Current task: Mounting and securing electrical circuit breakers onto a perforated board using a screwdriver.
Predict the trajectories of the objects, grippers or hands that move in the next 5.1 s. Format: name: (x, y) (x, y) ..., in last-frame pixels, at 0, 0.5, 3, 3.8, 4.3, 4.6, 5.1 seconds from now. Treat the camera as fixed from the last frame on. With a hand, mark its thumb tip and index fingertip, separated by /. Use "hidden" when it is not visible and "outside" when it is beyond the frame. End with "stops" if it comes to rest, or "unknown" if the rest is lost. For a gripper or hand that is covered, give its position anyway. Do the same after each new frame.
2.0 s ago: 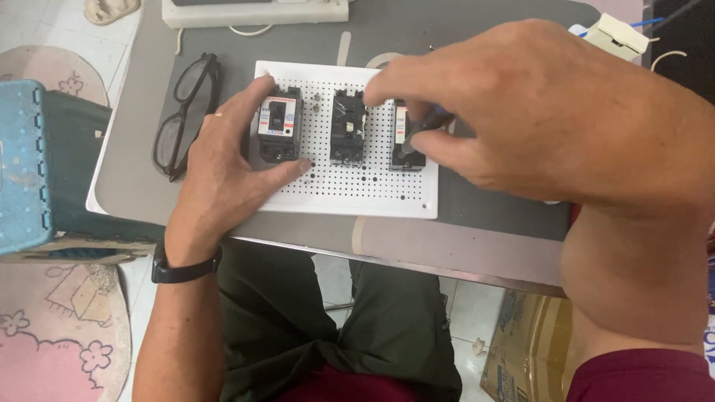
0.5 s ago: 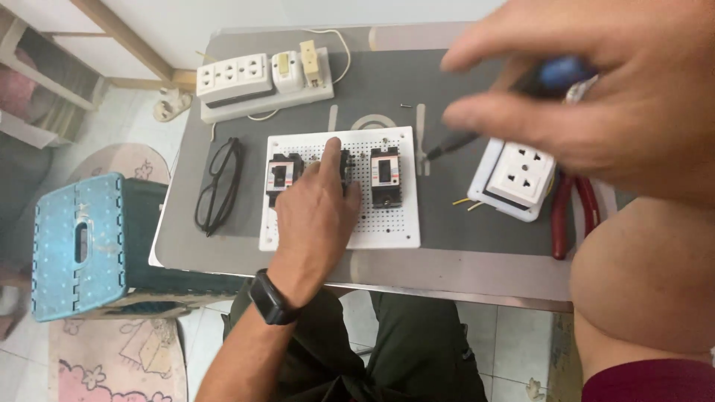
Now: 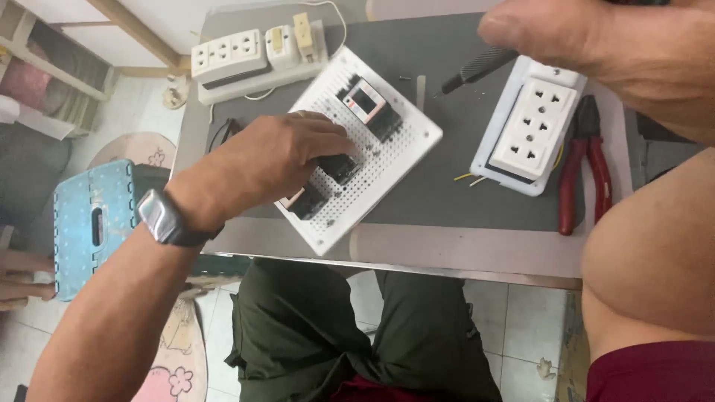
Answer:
blue-capped screwdriver: hidden (487, 105) hidden outside outside (447, 29) (395, 68)
white perforated board with circuit breakers: (349, 151) (352, 176) (364, 174) (364, 174) (364, 174) (364, 174) (352, 175)
small metal screw: (403, 78) (403, 78) hidden outside outside (347, 86) (340, 112)
left hand: (308, 156)/(361, 152) (310, 209)/(299, 122) outside (303, 15)/outside (294, 19)/outside (237, 85)/(247, 70) (275, 169)/(280, 159)

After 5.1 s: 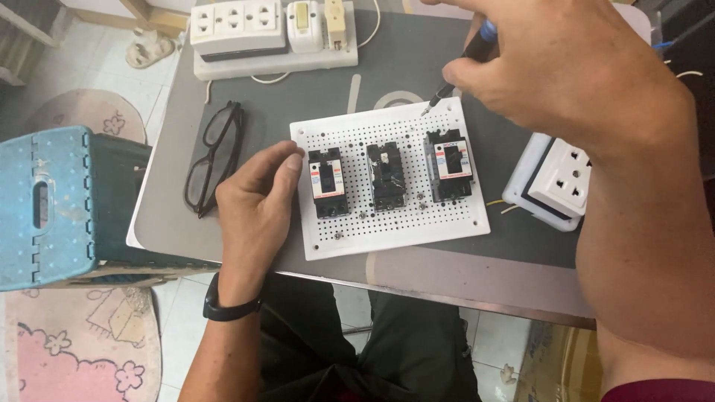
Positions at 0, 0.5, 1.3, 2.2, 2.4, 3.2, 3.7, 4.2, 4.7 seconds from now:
blue-capped screwdriver: (464, 65) (461, 66) (460, 74) (443, 81) (441, 81) (437, 72) (432, 75) (462, 66) (473, 65)
small metal screw: (425, 112) (424, 113) (420, 120) (413, 124) (412, 123) (418, 121) (417, 118) (416, 119) (424, 114)
left hand: (295, 160)/(299, 149) (297, 161)/(303, 152) (295, 160)/(302, 152) (296, 161)/(303, 154) (296, 161)/(302, 153) (295, 161)/(301, 154) (295, 160)/(299, 152) (302, 152)/(304, 140) (411, 130)/(420, 129)
right hand: (477, 66)/(485, 42) (479, 70)/(500, 64) (458, 76)/(416, 11) (438, 82)/(403, 15) (444, 80)/(399, 19) (423, 76)/(419, 47) (413, 77)/(434, 78) (446, 56)/(467, 73) (470, 54)/(485, 81)

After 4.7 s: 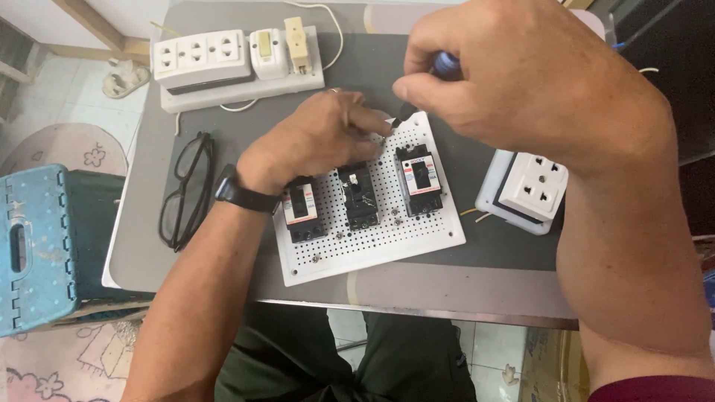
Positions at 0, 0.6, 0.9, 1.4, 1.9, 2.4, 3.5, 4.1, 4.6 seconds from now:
blue-capped screwdriver: (425, 89) (412, 102) (407, 104) (411, 105) (397, 105) (405, 101) hidden hidden hidden
white perforated board with circuit breakers: (363, 199) (365, 198) (364, 197) (364, 197) (365, 198) (366, 198) (375, 205) stops
left hand: (379, 150)/(388, 148) (386, 153)/(392, 149) (385, 151)/(385, 153) (385, 150)/(389, 151) (383, 150)/(381, 154) (379, 148)/(384, 154) (403, 147)/(410, 143) (406, 145)/(404, 147) (397, 139)/(404, 139)
right hand: (420, 80)/(438, 103) (404, 96)/(424, 113) (400, 96)/(418, 115) (417, 101)/(425, 123) (394, 96)/(408, 107) (409, 107)/(400, 103) (398, 102)/(420, 101) (382, 101)/(427, 110) (405, 107)/(421, 114)

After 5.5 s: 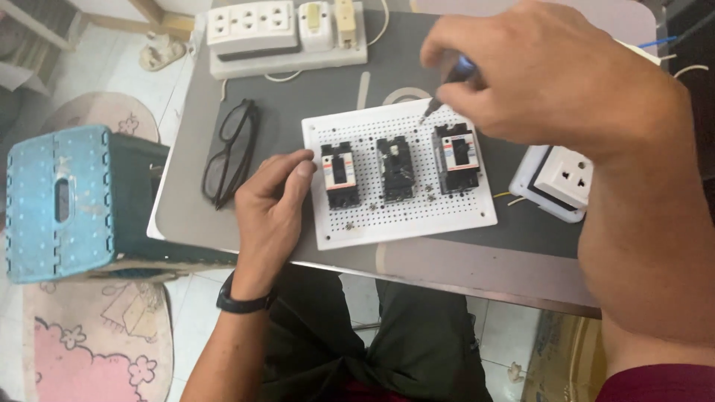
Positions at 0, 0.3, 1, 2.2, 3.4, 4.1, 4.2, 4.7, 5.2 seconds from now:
blue-capped screwdriver: (448, 86) (425, 78) (456, 87) (426, 99) (387, 225) (359, 236) (348, 239) (351, 237) (337, 248)
white perforated board with circuit breakers: (398, 171) (391, 178) (385, 175) (391, 177) (368, 188) (362, 193) (363, 193) (357, 199) (355, 203)
small metal screw: (350, 224) (350, 224) (350, 224) (350, 224) (350, 224) (350, 224) (354, 237) stops
left hand: (308, 167)/(314, 155) (306, 175)/(316, 164) (285, 177)/(297, 164) (356, 218)/(317, 140) (331, 224)/(317, 151) (325, 226)/(313, 153) (325, 227)/(314, 152) (306, 207)/(293, 147) (286, 196)/(286, 142)
right hand: (445, 87)/(443, 71) (398, 70)/(438, 77) (456, 79)/(460, 53) (395, 91)/(389, 59) (385, 208)/(378, 196) (371, 223)/(342, 210) (362, 228)/(326, 210) (333, 231)/(330, 222) (347, 236)/(308, 215)

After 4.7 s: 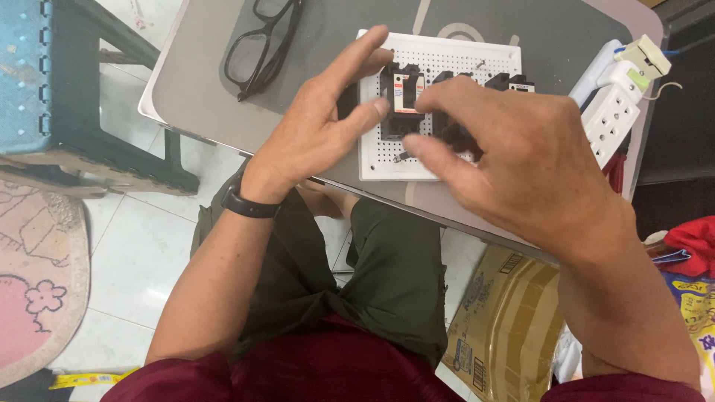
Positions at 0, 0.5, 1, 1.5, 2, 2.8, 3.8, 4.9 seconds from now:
blue-capped screwdriver: (447, 140) (434, 147) (439, 140) (436, 140) (434, 144) (435, 143) (441, 144) (444, 148)
left hand: (382, 104)/(382, 31) (370, 83)/(372, 24) (370, 82)/(371, 24) (364, 82)/(369, 27) (362, 80)/(369, 27) (362, 79)/(369, 28) (339, 64)/(343, 21) (339, 65)/(344, 22)
right hand: (421, 133)/(431, 117) (442, 137)/(417, 103) (419, 130)/(411, 90) (426, 117)/(428, 108) (446, 132)/(417, 99) (433, 125)/(429, 102) (440, 127)/(429, 96) (451, 146)/(431, 97)

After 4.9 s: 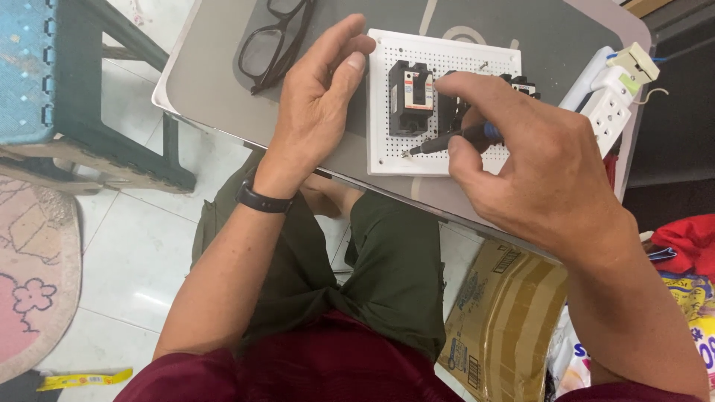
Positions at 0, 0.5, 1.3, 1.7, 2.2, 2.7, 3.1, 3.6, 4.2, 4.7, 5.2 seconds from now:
blue-capped screwdriver: (456, 140) (454, 141) (456, 139) (462, 140) (459, 139) (459, 141) (453, 141) (448, 142) (466, 143) (465, 149) (481, 122)
white perforated board with circuit breakers: (445, 105) (444, 105) (444, 105) (445, 104) (445, 106) (447, 106) (446, 106) (444, 108) (452, 111) (460, 113) (462, 114)
left hand: (356, 59)/(360, 19) (354, 59)/(359, 20) (355, 60)/(362, 24) (356, 60)/(363, 24) (356, 60)/(364, 23) (357, 60)/(365, 25) (357, 60)/(364, 25) (393, 144)/(388, 123) (411, 151)/(399, 154) (417, 150)/(397, 156) (412, 117)/(388, 140)
right hand: (463, 138)/(445, 90) (453, 127)/(447, 93) (446, 141)/(450, 82) (441, 138)/(449, 90) (459, 141)/(452, 82) (472, 152)/(446, 90) (466, 137)/(443, 90) (444, 133)/(442, 101) (458, 143)/(462, 104) (471, 132)/(473, 101) (478, 111)/(489, 78)

